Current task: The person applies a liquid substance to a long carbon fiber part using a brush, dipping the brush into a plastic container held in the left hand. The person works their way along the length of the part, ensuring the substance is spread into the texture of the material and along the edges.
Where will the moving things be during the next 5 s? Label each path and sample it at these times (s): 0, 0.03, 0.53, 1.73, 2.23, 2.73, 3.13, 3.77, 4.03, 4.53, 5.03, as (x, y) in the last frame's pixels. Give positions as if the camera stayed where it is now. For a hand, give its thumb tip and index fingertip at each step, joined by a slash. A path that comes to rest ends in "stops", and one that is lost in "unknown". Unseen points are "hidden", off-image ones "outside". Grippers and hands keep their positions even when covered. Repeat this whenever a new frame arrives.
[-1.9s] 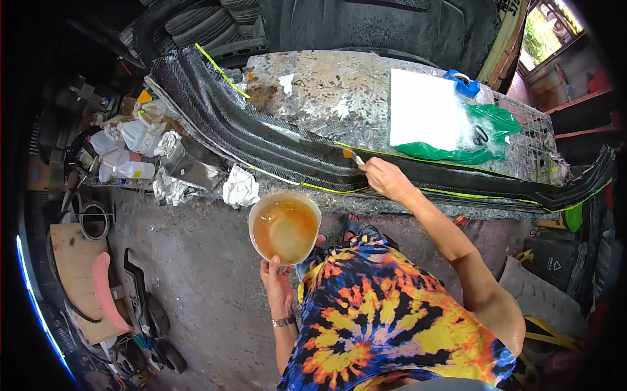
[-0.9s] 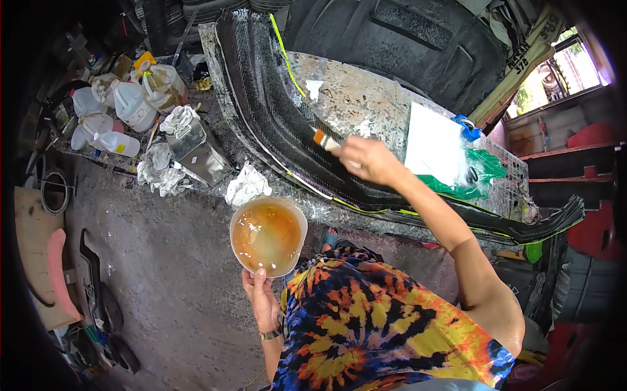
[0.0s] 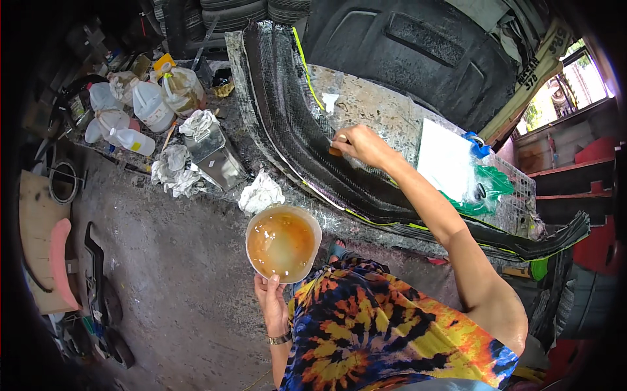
translucent plastic resin container: (283, 243) (283, 243) (293, 229) (285, 234) (270, 237) (262, 232) (263, 231) (278, 249) (290, 255) (274, 250) (241, 221)
small white-handled brush with orange bristles: (338, 145) (336, 142) (325, 219) (368, 173) (327, 148) (317, 128) (332, 171) (354, 195) (368, 202) (341, 159) (298, 69)
left hand: (274, 275)/(266, 267) (274, 274)/(266, 267) (290, 261)/(275, 252) (275, 266)/(267, 261) (263, 271)/(257, 261) (254, 267)/(248, 260) (256, 265)/(248, 256) (271, 286)/(262, 271) (284, 292)/(275, 277) (266, 285)/(261, 274) (228, 256)/(224, 245)
right hand: (336, 146)/(342, 147) (334, 141)/(340, 142) (329, 226)/(326, 218) (376, 190)/(373, 183) (323, 147)/(328, 153) (323, 133)/(320, 128) (340, 181)/(336, 173) (362, 205)/(357, 198) (375, 212)/(370, 205) (341, 162)/(342, 164) (296, 65)/(301, 67)

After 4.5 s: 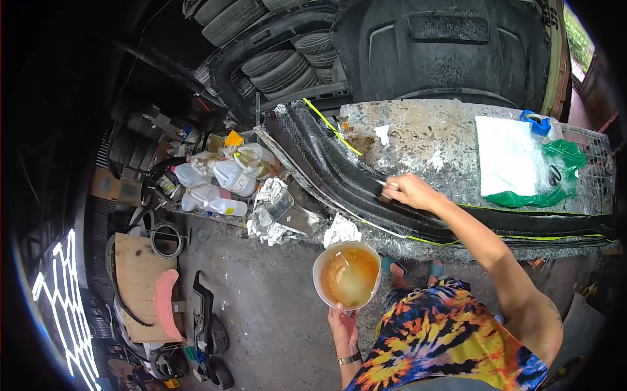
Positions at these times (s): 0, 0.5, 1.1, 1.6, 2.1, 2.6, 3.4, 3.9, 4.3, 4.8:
translucent plastic resin container: (348, 276) (316, 255) (316, 247) (332, 235) (327, 219) (319, 238) (321, 241) (321, 242) (323, 244) (319, 249)
small white-handled brush with orange bristles: (388, 190) (323, 129) (323, 120) (344, 199) (336, 129) (302, 87) (294, 86) (315, 122) (275, 93) (287, 118)
left hand: (339, 304)/(339, 296) (307, 283)/(306, 275) (303, 276)/(304, 270) (320, 265)/(319, 261) (313, 256)/(316, 249) (310, 270)/(311, 267) (309, 272)/(310, 269) (310, 273)/(310, 270) (310, 275)/(312, 268) (309, 280)/(309, 273)
right hand: (387, 193)/(390, 193) (320, 127)/(326, 126) (335, 136)/(328, 128) (347, 204)/(342, 197) (341, 113)/(340, 123) (310, 76)/(307, 80) (289, 81)/(298, 83) (328, 131)/(322, 126) (276, 93)/(275, 92) (301, 132)/(293, 123)

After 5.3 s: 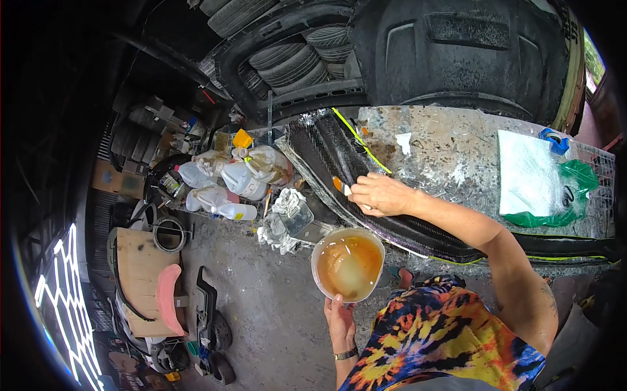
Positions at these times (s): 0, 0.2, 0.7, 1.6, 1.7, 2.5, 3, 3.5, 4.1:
translucent plastic resin container: (348, 265) (347, 266) (343, 269) (341, 274) (341, 276) (344, 275) (344, 274) (338, 277) (344, 277)
small white-handled brush with orange bristles: (348, 192) (351, 187) (320, 130) (319, 144) (321, 154) (344, 180) (349, 167) (359, 194) (327, 131)
left hand: (339, 295)/(335, 286) (338, 295)/(335, 286) (335, 299)/(333, 290) (332, 304)/(331, 293) (332, 305)/(329, 295) (336, 305)/(332, 296) (336, 304)/(332, 294) (330, 307)/(329, 297) (337, 309)/(336, 297)
right hand: (362, 205)/(358, 200) (355, 191)/(354, 189) (325, 130)/(325, 129) (337, 142)/(329, 142) (336, 151)/(329, 152) (346, 176)/(352, 178) (365, 187)/(357, 176) (375, 213)/(366, 203) (330, 129)/(331, 126)

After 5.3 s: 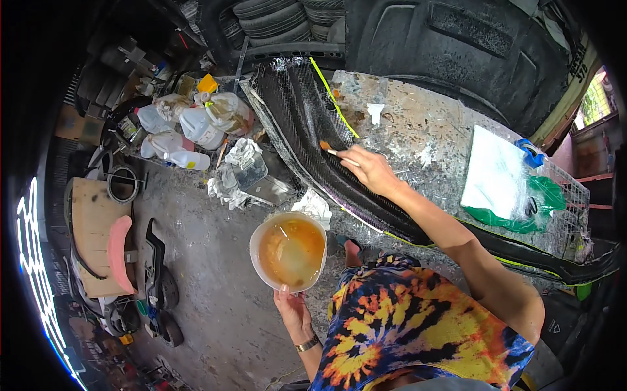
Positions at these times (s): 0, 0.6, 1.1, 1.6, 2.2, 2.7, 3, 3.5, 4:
translucent plastic resin container: (288, 251) (297, 252) (290, 242) (292, 244) (296, 238) (310, 237) (324, 240) (351, 255) (381, 276)
small white-handled brush with orange bristles: (337, 153) (369, 185) (340, 152) (363, 193) (403, 204) (407, 211) (428, 218) (458, 227) (478, 245)
left hand: (282, 286)/(282, 275) (289, 289)/(289, 275) (281, 275)/(276, 262) (277, 273)/(276, 259) (274, 266)/(276, 251) (283, 260)/(287, 244) (296, 262)/(298, 245) (327, 280)/(327, 261) (365, 305)/(359, 286)
right hand: (344, 164)/(341, 156) (372, 194)/(370, 187) (353, 169)/(348, 158) (377, 212)/(370, 201) (406, 216)/(406, 207) (410, 221)/(412, 214) (432, 228)/(433, 221) (461, 235)/(460, 229) (480, 252)/(480, 245)

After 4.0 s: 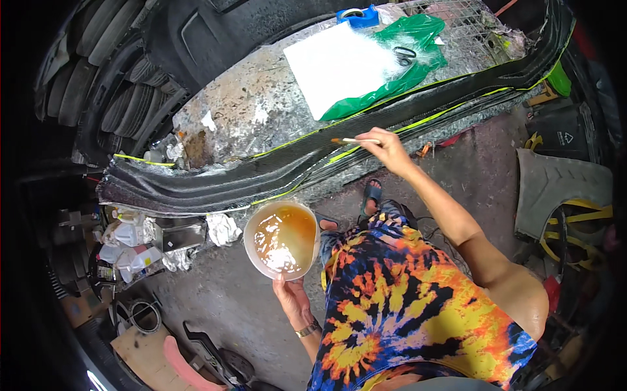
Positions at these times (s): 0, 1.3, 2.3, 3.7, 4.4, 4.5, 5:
translucent plastic resin container: (281, 240) (293, 246) (265, 238) (243, 241) (239, 233) (238, 232) (241, 229)
small white-handled brush with orange bristles: (355, 141) (342, 160) (282, 185) (300, 165) (311, 145) (320, 143) (303, 159)
left hand: (278, 275)/(275, 261) (285, 273)/(280, 266) (257, 263)/(256, 253) (237, 268)/(240, 259) (229, 262)/(232, 247) stops
right hand: (363, 144)/(359, 138) (346, 171)/(339, 163) (289, 191)/(284, 183) (305, 170)/(306, 165) (318, 151)/(317, 145) (326, 148)/(325, 143) (305, 163)/(305, 158)

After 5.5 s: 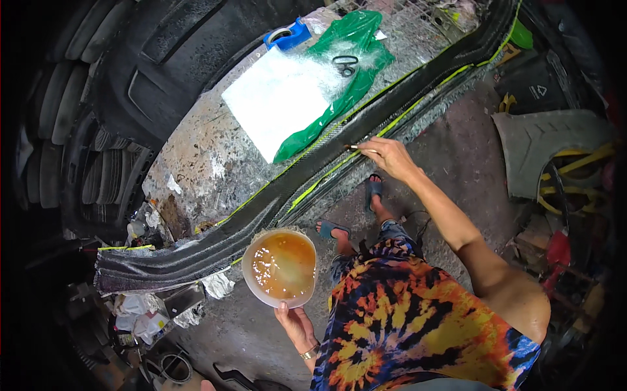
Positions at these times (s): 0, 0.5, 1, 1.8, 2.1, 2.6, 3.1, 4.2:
translucent plastic resin container: (280, 268) (290, 258) (297, 264) (296, 254) (299, 252) (314, 241) (346, 220) (362, 226)
small white-handled brush with orange bristles: (359, 148) (358, 132) (343, 155) (358, 125) (363, 139) (392, 116) (388, 102) (410, 95)
left hand: (281, 304)/(276, 288) (295, 294)/(289, 279) (302, 300)/(297, 286) (301, 294)/(296, 279) (302, 292)/(298, 277) (320, 282)/(312, 271) (363, 261)/(352, 251) (383, 264)/(371, 255)
right hand: (363, 154)/(360, 149) (365, 136)/(361, 132) (350, 159)/(347, 157) (370, 128)/(365, 124) (376, 140)/(371, 136) (401, 120)/(397, 117) (401, 106)/(394, 100) (421, 101)/(414, 96)

